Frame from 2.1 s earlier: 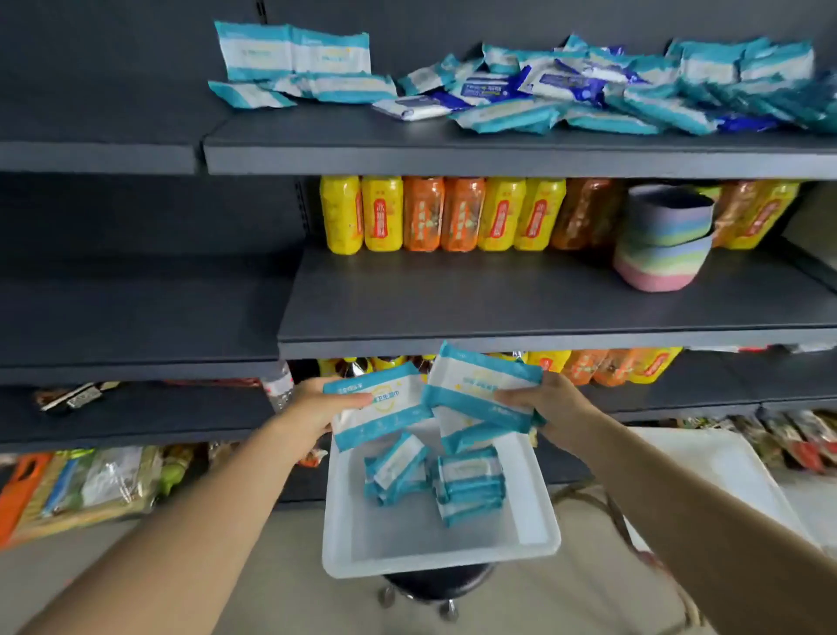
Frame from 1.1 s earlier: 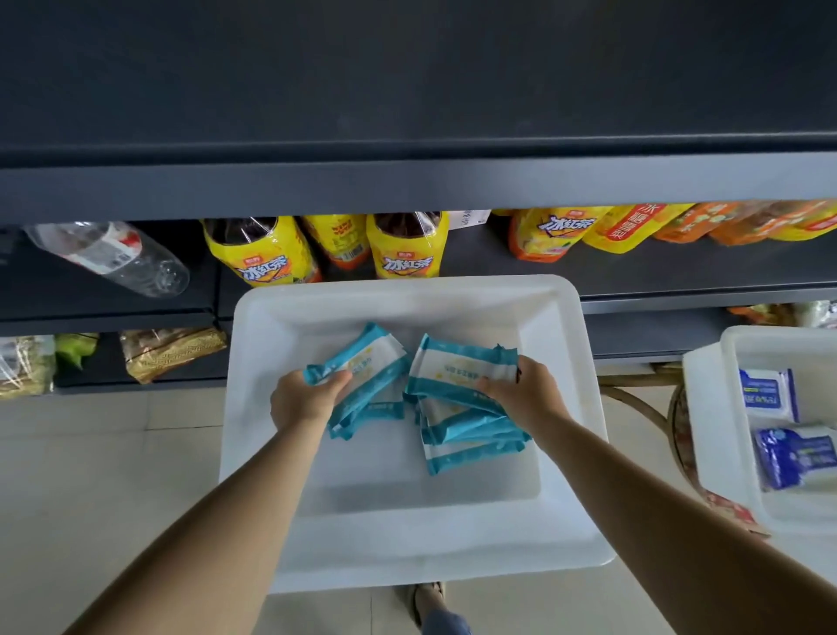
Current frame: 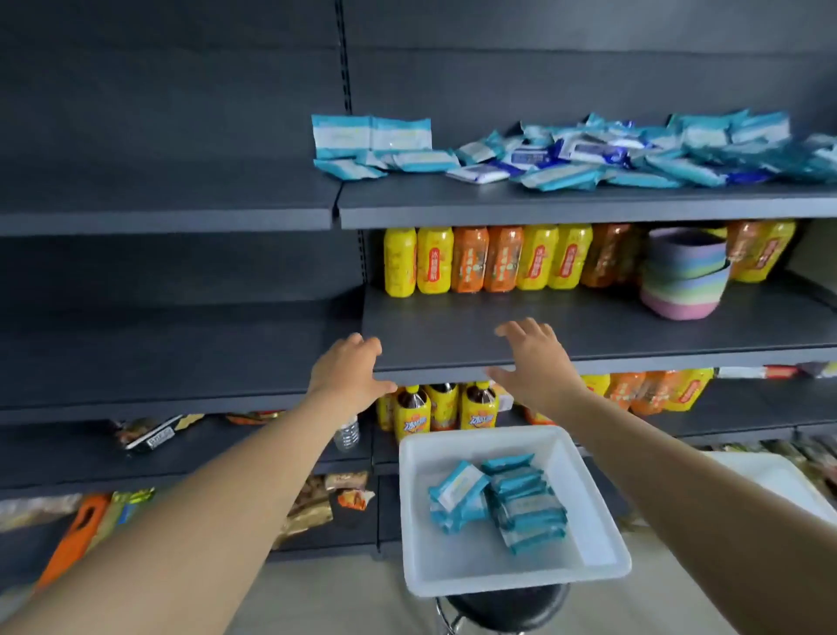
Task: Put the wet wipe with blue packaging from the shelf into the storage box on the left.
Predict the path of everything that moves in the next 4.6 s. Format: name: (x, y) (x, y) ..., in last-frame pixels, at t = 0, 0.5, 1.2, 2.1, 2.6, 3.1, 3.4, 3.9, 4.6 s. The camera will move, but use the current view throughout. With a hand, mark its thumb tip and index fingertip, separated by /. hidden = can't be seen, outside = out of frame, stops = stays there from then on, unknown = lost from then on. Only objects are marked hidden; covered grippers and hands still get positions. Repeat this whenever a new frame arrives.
teal wet wipe pack: (348, 169) (348, 169) (357, 182) (330, 170) (309, 136) (425, 334) (467, 444) (471, 533) (471, 554)
bunch of teal wet wipe packs: (421, 161) (421, 161) (421, 163) (412, 154) (434, 125) (534, 332) (562, 443) (548, 548) (543, 558)
left hand: (398, 380)/(380, 349) (313, 183)/(284, 151) (359, 176)/(341, 159) (321, 175)/(317, 167) (293, 132)/(288, 132) (410, 334)/(402, 324) (453, 448)/(447, 430) (477, 528)/(466, 522) (484, 546)/(474, 549)
right hand: (485, 364)/(496, 324) (458, 170)/(475, 125) (434, 163)/(437, 145) (414, 159)/(412, 148) (442, 134)/(442, 117) (540, 335)/(547, 316) (565, 448)/(569, 429) (552, 542)/(551, 530) (552, 551)/(554, 541)

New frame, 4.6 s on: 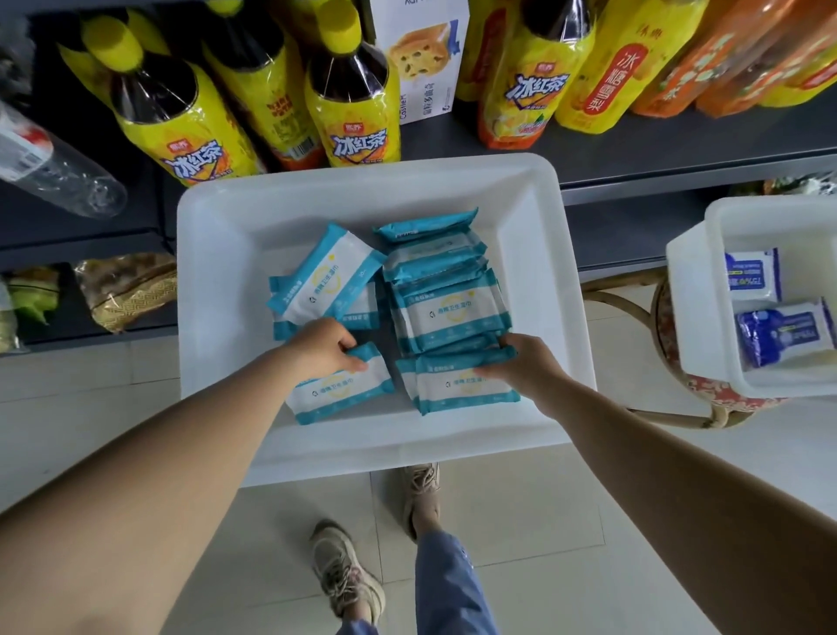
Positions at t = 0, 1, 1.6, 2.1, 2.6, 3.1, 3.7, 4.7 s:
left hand: (366, 366)/(352, 368) (183, 286)/(197, 286) unknown
right hand: (474, 372)/(481, 352) (432, 288)/(460, 224) unknown

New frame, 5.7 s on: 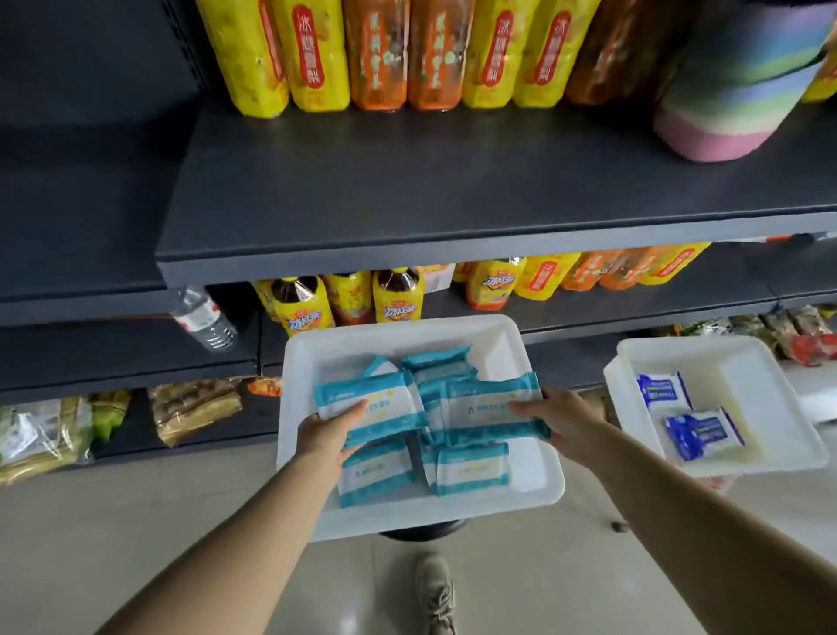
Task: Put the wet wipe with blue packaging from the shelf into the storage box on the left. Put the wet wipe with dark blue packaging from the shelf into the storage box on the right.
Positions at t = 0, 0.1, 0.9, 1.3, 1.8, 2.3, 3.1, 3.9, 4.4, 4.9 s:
bunch of teal wet wipe packs: (371, 406) (375, 400) (373, 385) stops
teal wet wipe pack: (492, 407) (491, 409) (461, 413) stops
left hand: (369, 403)/(358, 401) (372, 395)/(359, 397) (365, 379)/(333, 397) (383, 401)/(353, 367) (508, 350)/(427, 198) unknown
right hand: (505, 411)/(504, 402) (503, 410)/(503, 404) (475, 406)/(487, 377) (505, 393)/(514, 345) outside unknown

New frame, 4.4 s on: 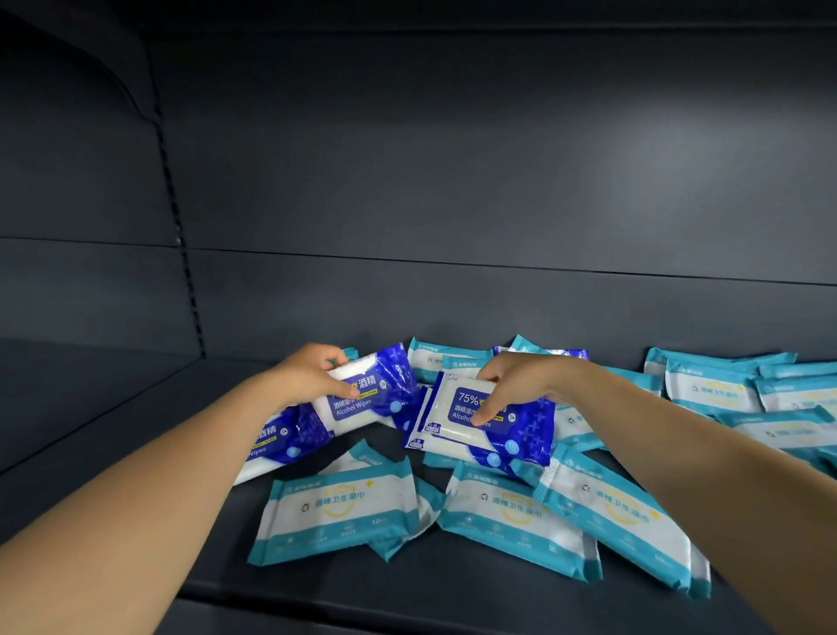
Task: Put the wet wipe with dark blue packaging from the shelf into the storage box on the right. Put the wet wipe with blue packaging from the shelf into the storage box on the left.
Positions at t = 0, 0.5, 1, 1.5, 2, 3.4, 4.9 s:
dark blue wet wipe pack: (366, 390) (317, 362) outside outside outside outside outside
bunch of dark blue wet wipe packs: (484, 420) (476, 384) outside hidden outside outside outside
left hand: (357, 400)/(348, 382) (313, 368)/(292, 358) outside outside outside outside (226, 492)/(208, 433)
right hand: (472, 424)/(475, 408) (461, 401)/(467, 372) outside unknown

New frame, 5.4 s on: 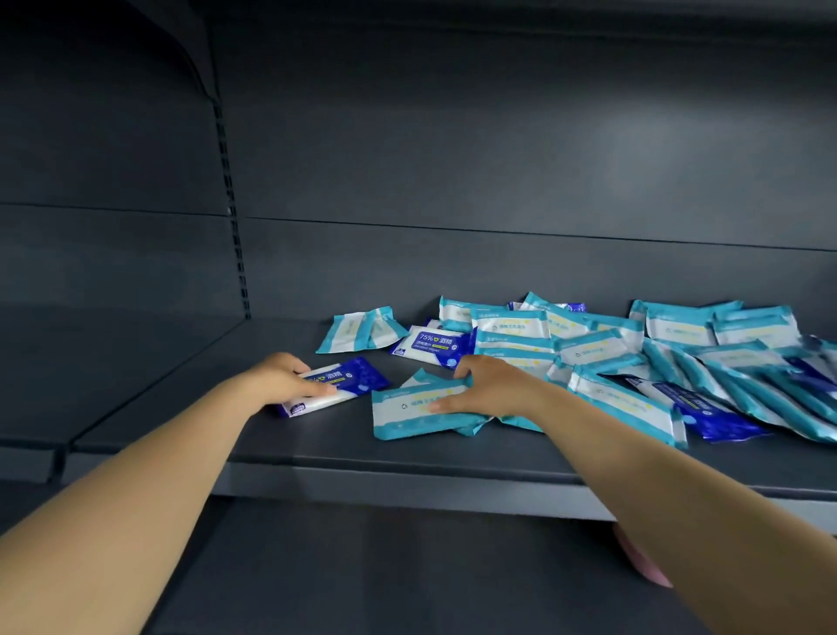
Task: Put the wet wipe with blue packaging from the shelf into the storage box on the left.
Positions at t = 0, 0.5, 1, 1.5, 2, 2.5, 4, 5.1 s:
dark blue wet wipe pack: (332, 385) (323, 397) (323, 394) (301, 418) outside outside outside outside
bunch of teal wet wipe packs: (426, 407) (435, 406) (440, 406) (441, 458) outside outside outside outside
left hand: (337, 390)/(315, 394) (322, 413)/(320, 393) (320, 406)/(314, 377) (284, 432)/(284, 392) outside outside outside (446, 418)/(431, 387)
right hand: (428, 405)/(453, 380) (430, 409)/(463, 385) (444, 416)/(452, 371) (456, 470)/(454, 424) outside outside outside (637, 447)/(651, 406)

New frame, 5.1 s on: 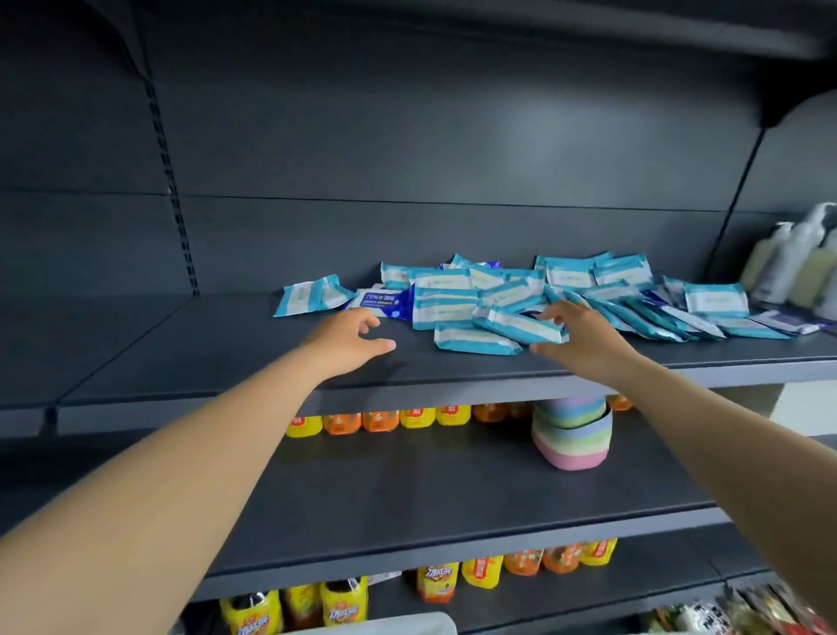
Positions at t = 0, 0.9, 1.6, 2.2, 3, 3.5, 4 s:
bunch of teal wet wipe packs: (476, 340) (468, 345) (444, 315) (446, 312) (287, 557) outside outside
bunch of teal wet wipe packs: (521, 326) (514, 329) (533, 312) (536, 304) (425, 516) outside outside
left hand: (394, 341)/(380, 323) (465, 344)/(445, 329) (442, 317)/(435, 294) (445, 315)/(440, 296) (284, 588)/(285, 554) outside outside
right hand: (530, 345)/(539, 319) (519, 334)/(515, 316) (536, 315)/(534, 303) (543, 309)/(542, 289) (430, 522)/(426, 503) outside outside

